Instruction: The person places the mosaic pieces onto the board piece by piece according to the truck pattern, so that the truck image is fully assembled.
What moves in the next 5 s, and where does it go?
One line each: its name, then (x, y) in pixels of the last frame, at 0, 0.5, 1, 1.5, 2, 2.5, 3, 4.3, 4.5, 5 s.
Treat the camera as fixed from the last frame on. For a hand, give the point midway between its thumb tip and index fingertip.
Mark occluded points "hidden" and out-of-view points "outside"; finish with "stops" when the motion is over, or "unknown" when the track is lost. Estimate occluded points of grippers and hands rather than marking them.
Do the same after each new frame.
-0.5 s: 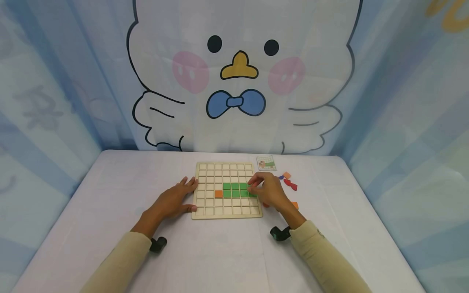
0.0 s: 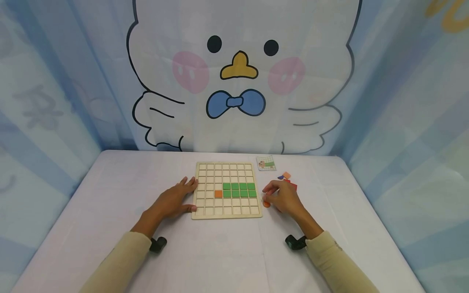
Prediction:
orange round tile: (267, 203) (266, 205) (266, 204) (261, 196) (255, 193) (249, 186) (235, 184) (261, 183) stops
right hand: (265, 194) (268, 203) (265, 202) (262, 194) (255, 192) (249, 184) (236, 181) (264, 177) (271, 174) (288, 171)

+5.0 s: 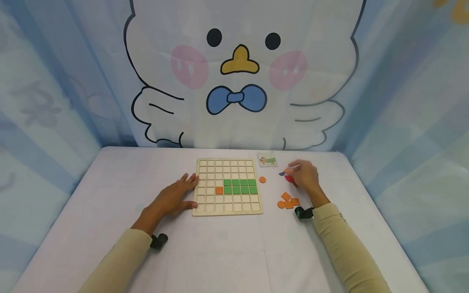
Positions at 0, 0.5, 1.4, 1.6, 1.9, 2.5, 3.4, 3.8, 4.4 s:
orange square tile: (288, 171) (287, 171) (263, 167) (257, 169) (239, 174) (219, 181) stops
right hand: (289, 167) (288, 169) (265, 166) (258, 168) (241, 172) (222, 179) (221, 181) (234, 180) (276, 185)

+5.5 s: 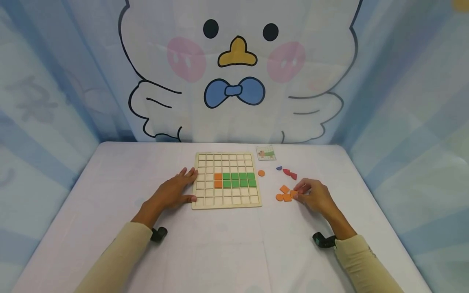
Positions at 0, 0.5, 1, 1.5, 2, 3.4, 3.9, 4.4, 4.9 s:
orange square tile: (295, 195) (291, 190) (275, 183) (251, 176) (232, 172) (218, 170) stops
right hand: (294, 192) (292, 187) (277, 181) (253, 174) (234, 170) (220, 168) (224, 166) (241, 165) (274, 164)

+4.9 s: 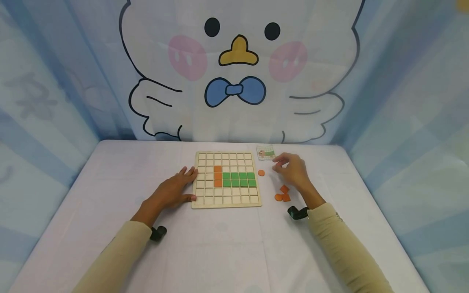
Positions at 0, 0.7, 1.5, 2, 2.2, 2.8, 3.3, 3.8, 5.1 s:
red quarter-circle tile: (287, 172) (287, 172) (284, 172) (264, 169) (256, 168) (231, 167) (216, 167) (210, 169) (210, 170)
right hand: (274, 164) (284, 168) (285, 170) (266, 166) (258, 165) (235, 165) (220, 165) (214, 166) (251, 167)

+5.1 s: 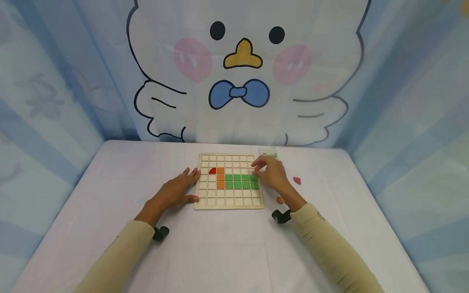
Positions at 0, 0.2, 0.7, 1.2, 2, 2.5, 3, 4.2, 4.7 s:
red quarter-circle tile: (297, 180) (297, 180) (297, 180) (296, 179) (271, 175) (242, 176) (213, 177) (204, 178) (204, 178)
right hand: (254, 169) (269, 171) (297, 174) (297, 179) (273, 174) (243, 174) (217, 176) (213, 173) (244, 166)

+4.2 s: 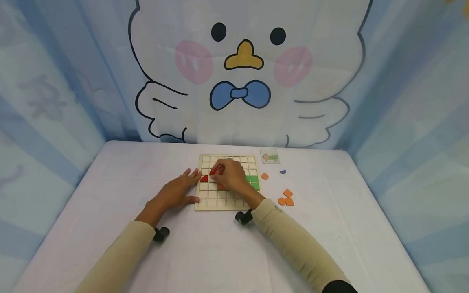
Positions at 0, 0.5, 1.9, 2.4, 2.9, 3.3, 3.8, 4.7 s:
blue semicircle tile: (283, 172) (283, 172) (281, 171) (262, 171) (239, 175) (224, 177) (212, 179) (211, 179)
right hand: (214, 174) (245, 167) (281, 171) (263, 171) (241, 174) (225, 176) (214, 177) (213, 178)

